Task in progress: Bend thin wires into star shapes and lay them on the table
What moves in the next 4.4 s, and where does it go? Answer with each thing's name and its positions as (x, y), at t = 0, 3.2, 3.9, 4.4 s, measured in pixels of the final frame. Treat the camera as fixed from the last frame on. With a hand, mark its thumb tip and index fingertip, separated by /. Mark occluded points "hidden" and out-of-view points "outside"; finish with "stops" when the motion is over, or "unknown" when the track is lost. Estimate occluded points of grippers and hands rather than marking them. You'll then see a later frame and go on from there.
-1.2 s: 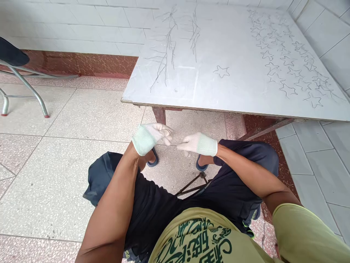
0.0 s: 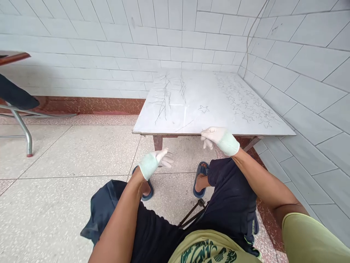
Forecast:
thin wire piece: (204, 109) (178, 157) (176, 153) (174, 153)
left hand: (168, 147)/(173, 154) (177, 159)/(176, 156) (171, 152)/(173, 151) unknown
right hand: (197, 131)/(203, 141) (181, 167)/(181, 167) (177, 150)/(177, 157) (174, 149)/(176, 155)

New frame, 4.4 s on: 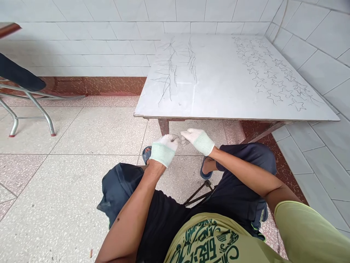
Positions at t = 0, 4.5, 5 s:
thin wire piece: (179, 139) (184, 146) (183, 137)
right hand: (180, 133)/(182, 140) (182, 139)/(192, 146) (184, 134)/(194, 143)

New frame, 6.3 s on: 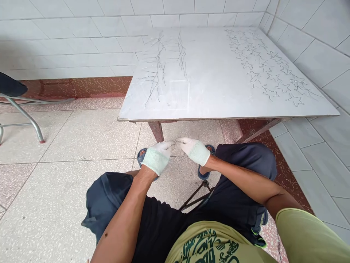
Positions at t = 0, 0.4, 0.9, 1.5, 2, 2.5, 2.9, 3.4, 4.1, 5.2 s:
thin wire piece: (176, 142) (176, 143) (177, 146) (177, 147) (176, 141) (177, 147) (175, 152) (178, 155) (177, 154) (174, 152)
left hand: (171, 146)/(176, 145) (173, 146)/(177, 148) (174, 148)/(177, 151) (176, 146)/(170, 150) (171, 142)/(167, 149) (168, 147)/(164, 150) (166, 145)/(164, 145) (155, 135)/(157, 136) (174, 139)/(175, 147) (165, 138)/(167, 148)
right hand: (177, 144)/(174, 144) (179, 143)/(174, 139) (184, 146)/(180, 149) (185, 146)/(181, 147) (185, 140)/(183, 136) (192, 149)/(188, 153) (185, 156)/(185, 159) (183, 152)/(184, 157) (180, 156)/(179, 160) (179, 150)/(180, 158)

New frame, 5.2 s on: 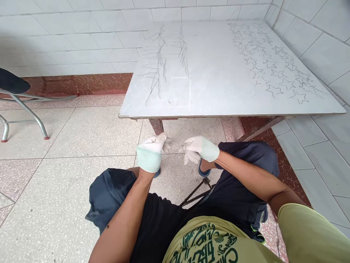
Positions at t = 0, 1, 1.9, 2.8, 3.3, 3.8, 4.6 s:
thin wire piece: (174, 149) (174, 146) (175, 140) (173, 139) (169, 138) (169, 137) (141, 137)
left hand: (166, 135)/(168, 145) (171, 136)/(174, 144) (168, 130)/(171, 133) (165, 129)/(167, 129) (162, 130)/(160, 124) unknown

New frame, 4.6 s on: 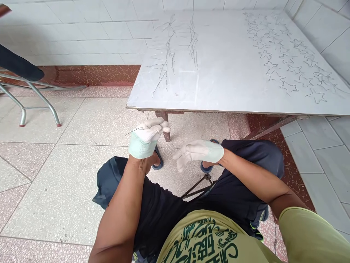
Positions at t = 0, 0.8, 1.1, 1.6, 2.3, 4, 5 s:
thin wire piece: (147, 128) (175, 140) (148, 122) (174, 142) (171, 141) (175, 137) (169, 145)
left hand: (163, 126)/(161, 121) (165, 142)/(166, 135) (153, 127)/(154, 128) (168, 135)/(169, 140) (165, 129)/(163, 136) unknown
right hand: (184, 147)/(178, 158) (189, 141)/(192, 147) (190, 143)/(191, 147) (186, 147)/(178, 154) (187, 146)/(181, 156) (185, 147)/(179, 144) (174, 153)/(174, 158)

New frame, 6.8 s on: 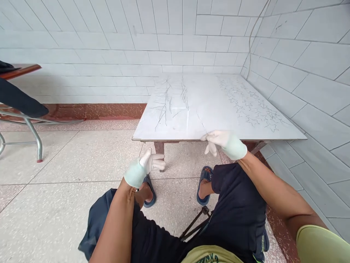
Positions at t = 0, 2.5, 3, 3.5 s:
wire star: hidden (217, 97) (204, 122) (206, 133)
right hand: (204, 137)/(203, 143) (211, 95)/(216, 101) (200, 134)/(202, 130) (205, 140)/(206, 144)

